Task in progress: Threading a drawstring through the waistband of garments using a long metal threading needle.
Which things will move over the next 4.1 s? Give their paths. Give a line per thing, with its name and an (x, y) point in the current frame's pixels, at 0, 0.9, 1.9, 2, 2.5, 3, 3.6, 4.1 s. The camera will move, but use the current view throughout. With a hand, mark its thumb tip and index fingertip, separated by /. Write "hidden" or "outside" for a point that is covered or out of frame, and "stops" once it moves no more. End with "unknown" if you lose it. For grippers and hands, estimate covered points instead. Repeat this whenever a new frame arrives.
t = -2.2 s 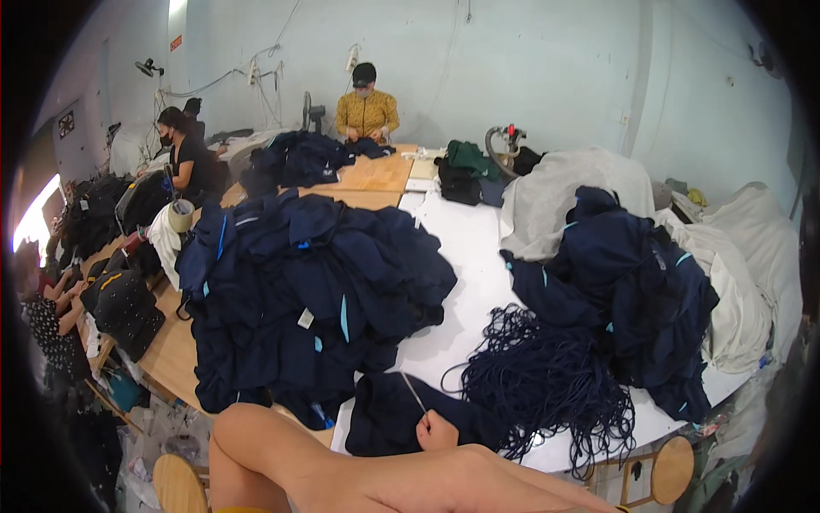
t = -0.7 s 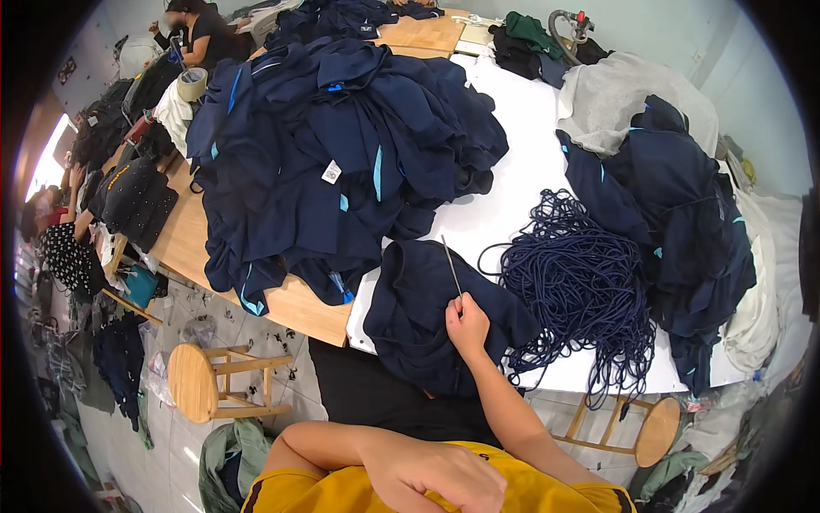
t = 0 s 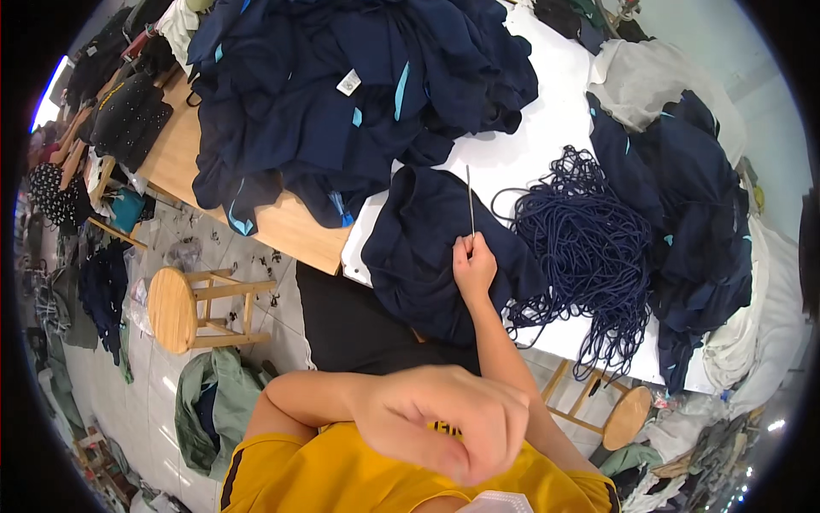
navy shorts with white stripe: (429, 254) (429, 254) (407, 263) (408, 274) (386, 278) (366, 250) (407, 285) (422, 289)
long metal threading needle: (470, 205) (494, 214) (527, 276) (514, 286) (493, 307) (494, 311) (517, 308) hidden
navy drawstring: hidden hidden hidden hidden (483, 331) (499, 335) (513, 339) hidden
left hand: (437, 476)/(470, 489) (411, 267)/(416, 249) (486, 204)/(478, 218) (487, 225)/(474, 239) (483, 277)/(465, 278) (483, 296)/(480, 290) (389, 321)/(391, 313) (398, 308)/(403, 286)
right hand: (463, 239)/(470, 252) (461, 260)/(481, 268) (567, 318)/(564, 297) (560, 322)/(557, 303) (549, 336)/(537, 321) (483, 320)/(492, 264) (527, 295)/(544, 304) (498, 329)/(516, 326)

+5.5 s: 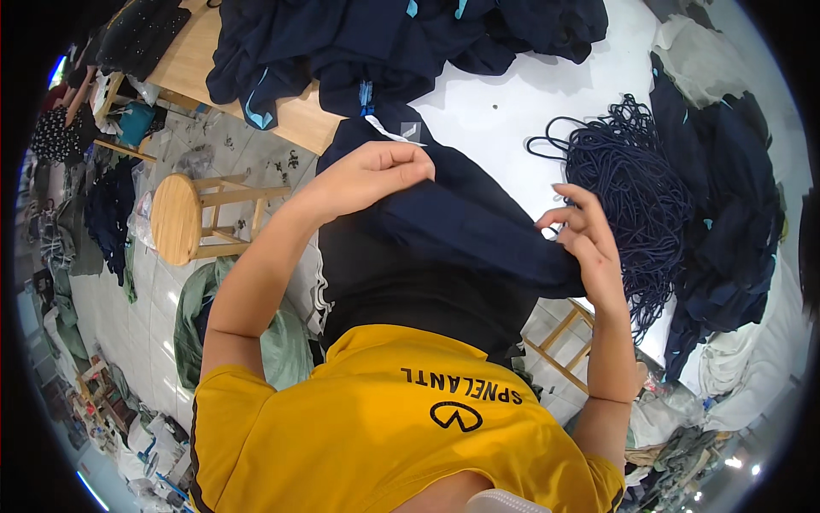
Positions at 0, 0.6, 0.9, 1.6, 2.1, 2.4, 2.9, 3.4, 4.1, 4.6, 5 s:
navy shorts with white stripe: (455, 215) (461, 212) (462, 218) (476, 207) (497, 210) (487, 204) (459, 147) (538, 229) (534, 228) (529, 201) (366, 93)
navy drawstring: hidden hidden hidden hidden (558, 267) (554, 254) (448, 283) hidden hidden hidden (444, 180)
left hand: (425, 180)/(431, 183) (436, 172)/(443, 171) (441, 234)/(448, 225) (475, 280)/(465, 255) (460, 201)/(455, 189) (436, 185)/(426, 172) (402, 83)/(405, 69) (524, 255)/(496, 230) (513, 283)/(502, 254) (506, 196)/(507, 180) (352, 18)/(338, 1)
right hand: (565, 241)/(556, 204) (564, 249)/(578, 252) (560, 256)/(556, 249) (537, 272)/(547, 255) (578, 193)/(550, 208) (559, 216)/(551, 220) (562, 252)/(583, 212) (621, 262)/(634, 265) (617, 266)/(618, 272) (566, 206)/(628, 130) (548, 169)/(568, 129)

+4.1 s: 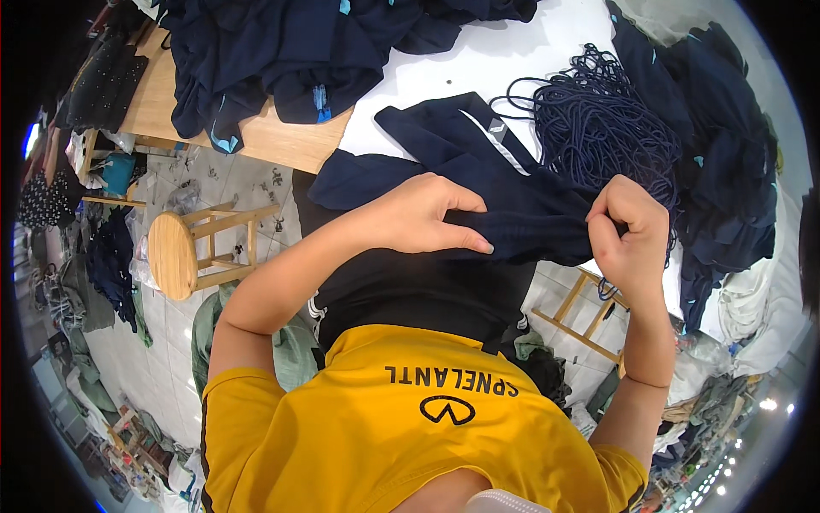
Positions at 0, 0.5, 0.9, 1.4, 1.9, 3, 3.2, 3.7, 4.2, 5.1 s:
navy shorts with white stripe: (500, 192) (486, 165) (282, 98) (360, 105) (263, 102) (473, 189) (481, 206) (473, 201) (429, 151) (502, 187)
navy drawstring: hidden hidden (376, 160) (317, 181) (259, 205) hidden hidden hidden hidden hidden
left hand: (489, 254)/(475, 227) (461, 166)/(455, 148) (251, 37)/(238, 25) (277, 28)/(261, 48) outside (469, 222)/(471, 207) (473, 231)/(469, 205) (463, 226)/(467, 197) (494, 213)/(495, 203) (489, 205)/(492, 181)
right hand: (598, 215)/(600, 222) (525, 162)/(570, 65) (495, 127)/(508, 82) (472, 107)/(432, 83) (489, 233)/(594, 97) (606, 229)/(623, 237) (585, 220)/(588, 188) (582, 225)/(604, 232) (523, 219)/(538, 154) (599, 199)/(617, 198)

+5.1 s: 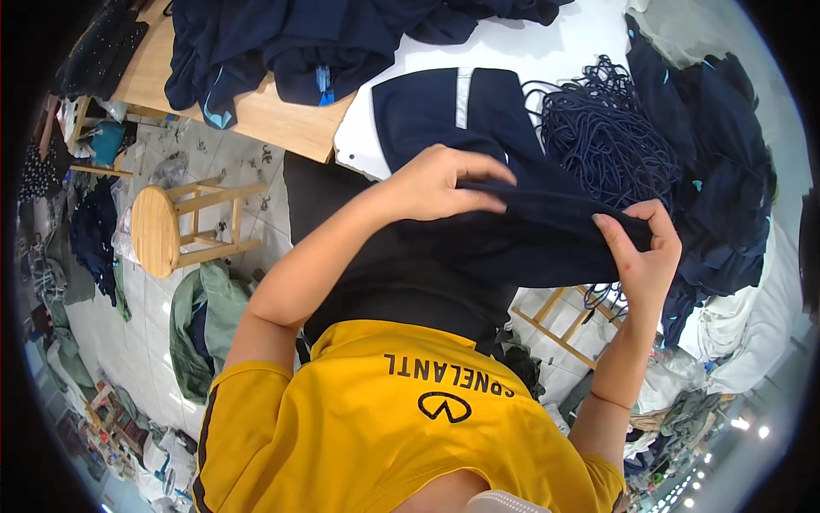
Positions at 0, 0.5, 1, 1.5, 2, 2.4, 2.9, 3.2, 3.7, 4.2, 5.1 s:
navy shorts with white stripe: (506, 192) (505, 195) (494, 180) (414, 129) (403, 89) (370, 122) (526, 241) (520, 234) (519, 231) (519, 234) (493, 197)
navy drawstring: hidden hidden hidden (512, 244) hidden hidden hidden hidden hidden (432, 245) hidden
left hand: (492, 209)/(496, 185) (476, 253)/(477, 247) (504, 236)/(498, 215) (382, 53)/(389, 40) outside outside (538, 238)/(530, 209) (500, 232)/(473, 234) (497, 240)/(475, 249) (498, 237)/(492, 240) (456, 129)/(487, 137)
right hand: (603, 216)/(620, 217) (619, 235)/(641, 239) (555, 265)/(585, 158) (542, 304)/(558, 254) (534, 157)/(570, 114) (455, 251)/(439, 220) (586, 244)/(596, 230) (599, 249)/(608, 259) (604, 254)/(617, 264) (599, 251)/(607, 263) (467, 218)/(525, 163)

